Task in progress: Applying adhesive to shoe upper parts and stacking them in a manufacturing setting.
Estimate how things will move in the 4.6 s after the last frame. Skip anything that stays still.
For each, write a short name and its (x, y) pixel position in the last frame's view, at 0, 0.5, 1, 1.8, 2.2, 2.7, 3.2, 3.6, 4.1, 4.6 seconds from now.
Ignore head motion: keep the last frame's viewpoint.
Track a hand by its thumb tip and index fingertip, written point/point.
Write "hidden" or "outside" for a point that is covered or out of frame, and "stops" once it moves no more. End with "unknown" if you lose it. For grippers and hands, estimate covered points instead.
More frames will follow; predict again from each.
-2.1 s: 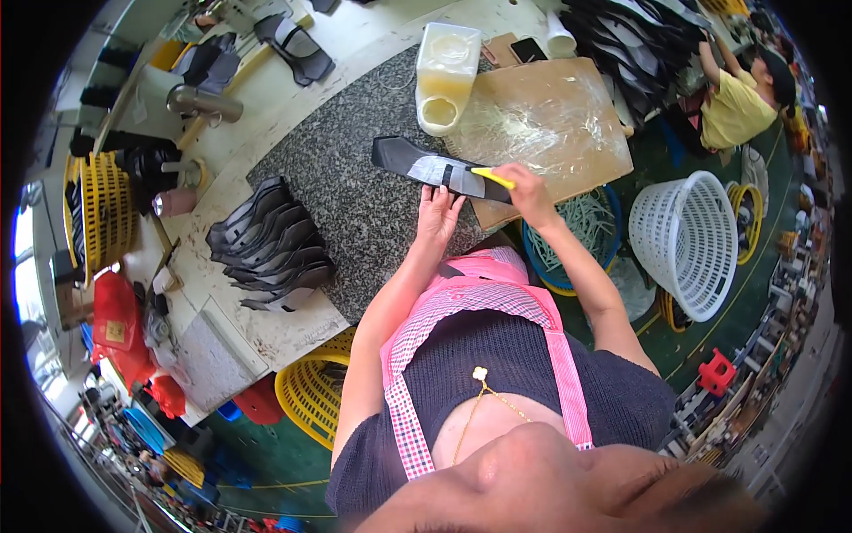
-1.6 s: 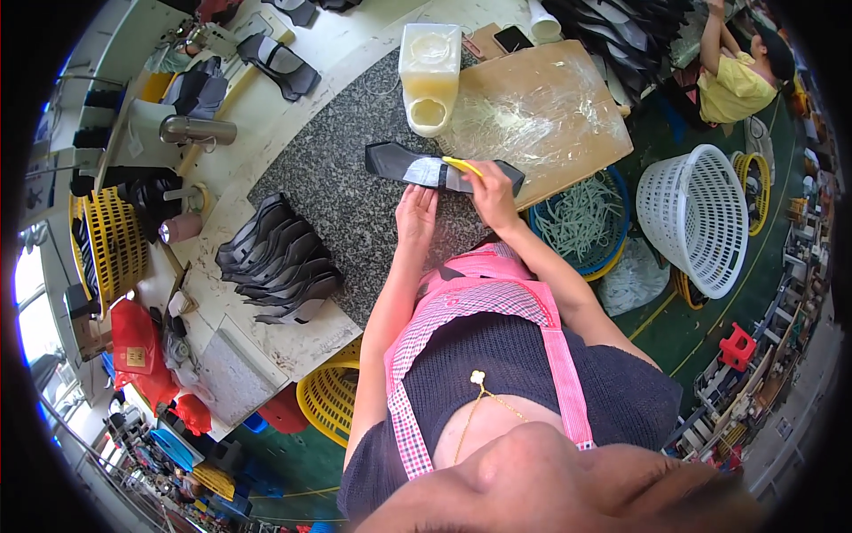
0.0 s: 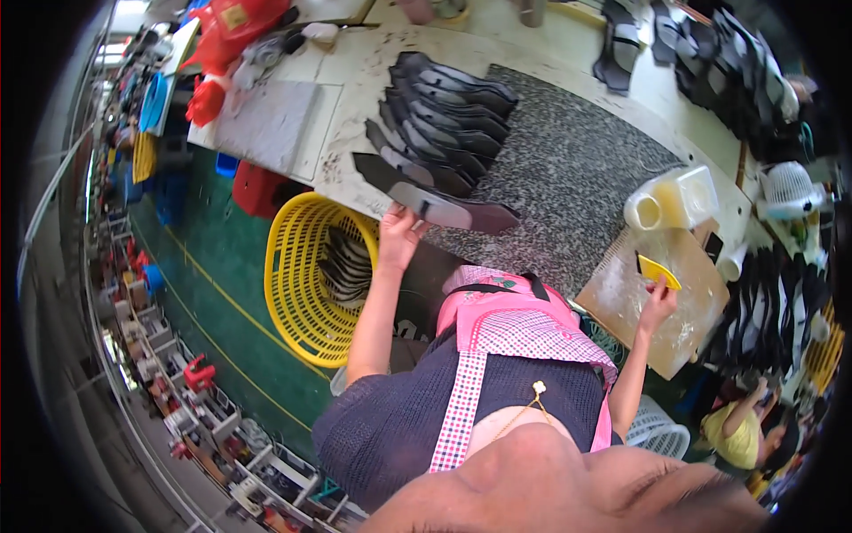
yellow glue brush: (658, 272) (655, 253) (656, 224) (648, 221) (654, 217) (597, 181) (601, 152) (598, 166) (654, 219) (600, 176)
black and grey shoe upper piece: (431, 204) (400, 178) (414, 173) stops
layered black and grey shoe upper pieces: (619, 44) (619, 44) (619, 44) (613, 57) (554, 195) (564, 196) (568, 197) (563, 198) (570, 192) (563, 196)
left hand: (415, 212)/(413, 196) (387, 180)/(382, 178) (493, 116)/(485, 101) (598, 50)/(587, 37) (571, 141)/(558, 120) (560, 204)/(544, 184) (556, 205)/(549, 192) (551, 203)/(544, 188) (555, 195)/(551, 182) (545, 197)/(538, 178)
right hand: (663, 275)/(658, 277) (664, 261)/(659, 261) (669, 243)/(655, 254) (647, 261)/(648, 261) (661, 222)/(661, 225) (614, 186)/(610, 184) (612, 161)/(609, 158) (611, 175)/(607, 174) (663, 228)/(661, 226) (610, 185)/(607, 184)

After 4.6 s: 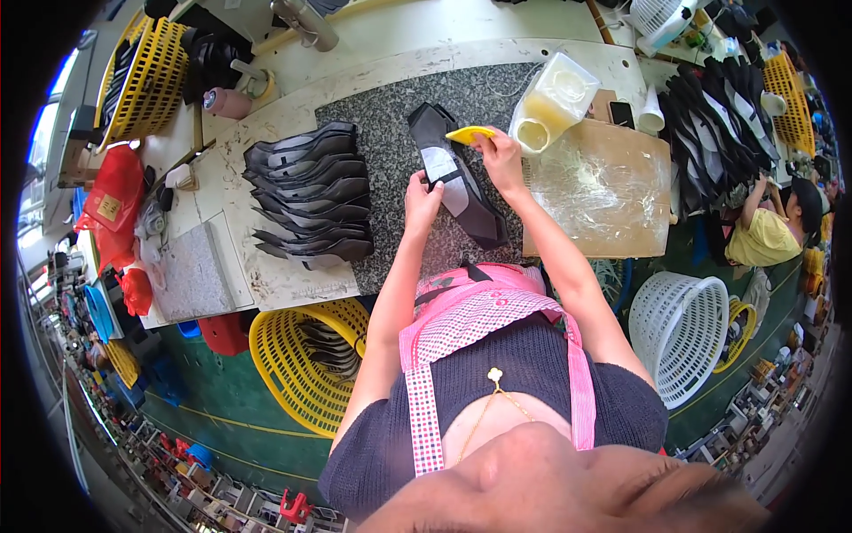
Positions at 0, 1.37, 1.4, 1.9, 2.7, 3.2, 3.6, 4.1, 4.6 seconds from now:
yellow glue brush: (470, 135) (493, 212) (500, 215) (498, 205) (459, 147) (448, 187) (539, 137) (493, 154) (518, 208)
left hand: (439, 186)/(424, 174) (437, 185)/(426, 170) (439, 185)/(427, 171) (439, 184)/(426, 169) (446, 194)/(427, 172) (457, 198)/(428, 178) (464, 198)/(443, 189) (458, 198)/(447, 179) (450, 194)/(438, 176)
right hand: (481, 137)/(479, 138) (504, 205)/(495, 200) (509, 211)/(499, 205) (512, 210)/(505, 203) (468, 149)/(465, 148) (469, 187)/(456, 183) (549, 141)/(548, 139) (505, 159)/(502, 161) (533, 210)/(526, 204)

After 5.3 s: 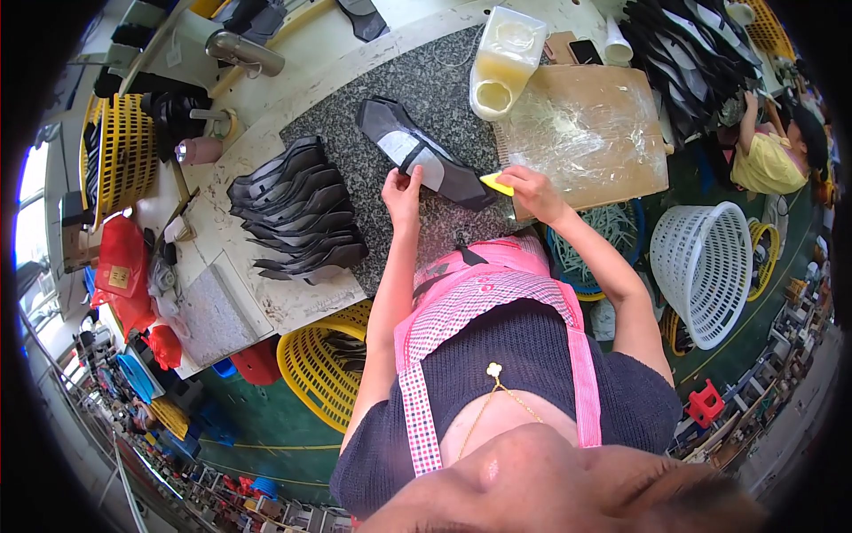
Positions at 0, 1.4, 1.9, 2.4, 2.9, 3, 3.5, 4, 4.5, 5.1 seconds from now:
yellow glue brush: (498, 184) (520, 92) (523, 89) (518, 81) (546, 94) (537, 94) (517, 96) (518, 117) (528, 102) (517, 143)
layered black and grey shoe upper pieces: (418, 155) (425, 153) (409, 159) (334, 280) (331, 264) (332, 273) (310, 284) stops
black and grey shoe upper piece: (362, 16) (362, 16) (362, 16) (362, 16) (362, 16) (362, 16) (362, 16) (347, 8) (360, 153) (520, 179)
left hand: (421, 170)/(414, 173) (439, 176)/(418, 168) (423, 193)/(412, 175) (342, 292)/(330, 289) (339, 277)/(340, 276) (339, 285)/(338, 287) (363, 114)/(348, 108) (365, 46)/(349, 49) (333, 132)/(323, 126) (481, 180)/(461, 162)
right hand: (518, 185)/(507, 179) (528, 93)/(525, 96) (532, 89)/(528, 93) (533, 79)/(527, 82) (553, 93)/(548, 100) (547, 93)/(542, 99) (528, 101)/(526, 99) (530, 123)/(526, 123) (537, 103)/(534, 104) (529, 137)/(526, 138)

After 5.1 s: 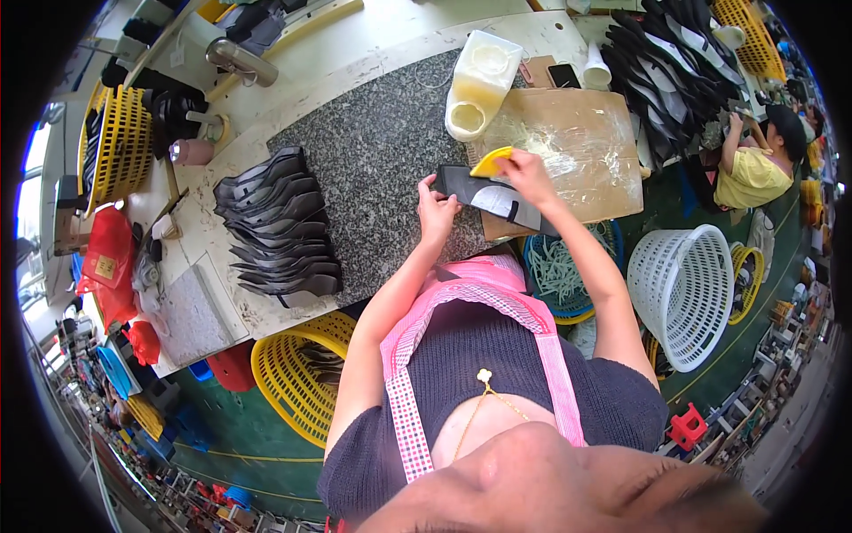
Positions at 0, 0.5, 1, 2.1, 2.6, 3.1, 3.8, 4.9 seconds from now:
yellow glue brush: (491, 163) (477, 153) (537, 189) (558, 224) (515, 238) (578, 232) (479, 179) (537, 146)
black and grey shoe upper piece: (493, 199) (500, 204) (499, 211) (496, 210) (499, 210) (497, 210) (495, 207) (317, 322)
left hand: (455, 198)/(438, 180) (453, 196)/(435, 191) (462, 198)/(436, 191) (456, 202)/(434, 192) (457, 202)/(438, 192) (456, 201)/(438, 188) (458, 203)/(448, 199) (289, 327)/(281, 325)
right hand: (503, 157)/(500, 158) (491, 151)/(490, 152) (547, 188)/(543, 187) (567, 230)/(562, 232) (524, 247)/(521, 236) (584, 237)/(582, 234) (493, 177)/(492, 174) (545, 142)/(544, 145)

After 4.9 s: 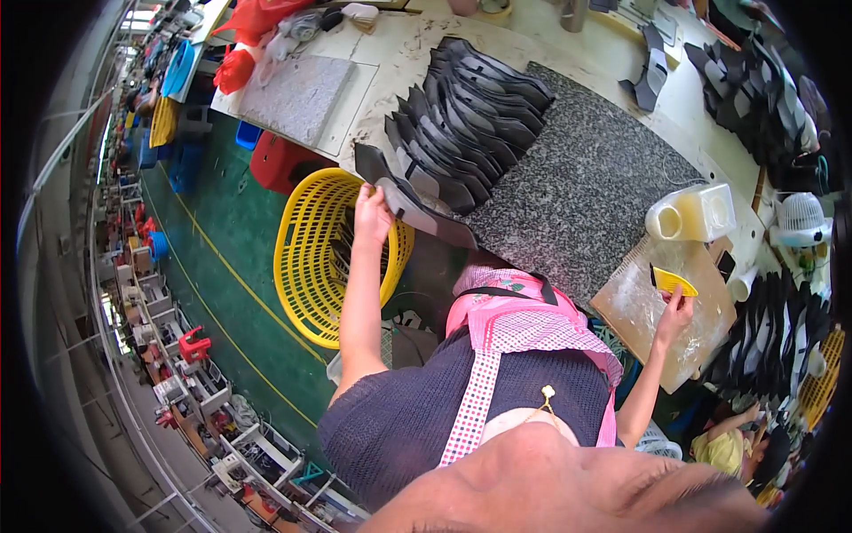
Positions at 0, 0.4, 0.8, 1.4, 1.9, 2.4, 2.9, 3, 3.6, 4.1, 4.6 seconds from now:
yellow glue brush: (674, 282) (671, 283) (685, 276) (671, 228) (713, 269) (644, 257) (644, 252) (651, 270) (674, 333) (647, 331) (658, 306)
black and grey shoe upper piece: (410, 211) (405, 182) (405, 175) stops
black and grey shoe upper piece: (652, 69) (652, 69) (652, 69) (654, 87) (628, 317) (632, 298) stops
left hand: (382, 189)/(378, 181) (374, 165)/(381, 165) (530, 111)/(523, 99) (635, 77)/(628, 68) (623, 268)/(624, 258) (605, 257)/(611, 227) (604, 256)/(603, 228) (603, 255)/(602, 228) (599, 250)/(598, 227) (600, 250)/(599, 229) (599, 255)/(603, 232)
right hand: (681, 286)/(676, 287) (678, 288)/(675, 289) (687, 285)/(681, 283) (670, 241)/(672, 236) (717, 275)/(709, 271) (648, 266)/(647, 263) (651, 257)/(649, 250) (655, 271)/(653, 267) (671, 341)/(672, 336) (643, 349)/(651, 340) (654, 315)/(658, 309)

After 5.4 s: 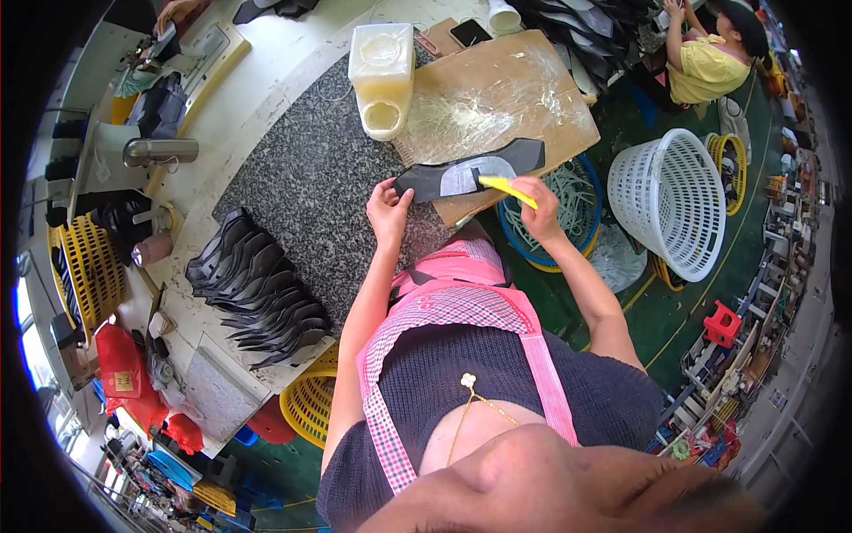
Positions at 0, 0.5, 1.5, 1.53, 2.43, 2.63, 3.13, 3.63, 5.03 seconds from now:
yellow glue brush: (507, 189) (428, 164) (503, 124) (504, 123) (392, 104) stops
black and grey shoe upper piece: (471, 175) (480, 171) (494, 205) (489, 207) (361, 233) (365, 245) (348, 316) (312, 350) (314, 345)
left hand: (412, 191)/(397, 180) (415, 188)/(408, 185) (457, 214)/(446, 210) (450, 215)/(438, 213) (345, 285)/(329, 280) (348, 290)/(332, 285) (331, 351)/(315, 347) (293, 370)/(284, 368) (329, 343)/(321, 342)
right hand: (518, 197)/(507, 188) (446, 169)/(445, 163) (512, 119)/(518, 119) (513, 117)/(519, 118) (417, 14)/(426, 16) (356, 44)/(357, 42) (375, 259)/(358, 256) (344, 328)/(341, 314) (261, 217)/(255, 202)

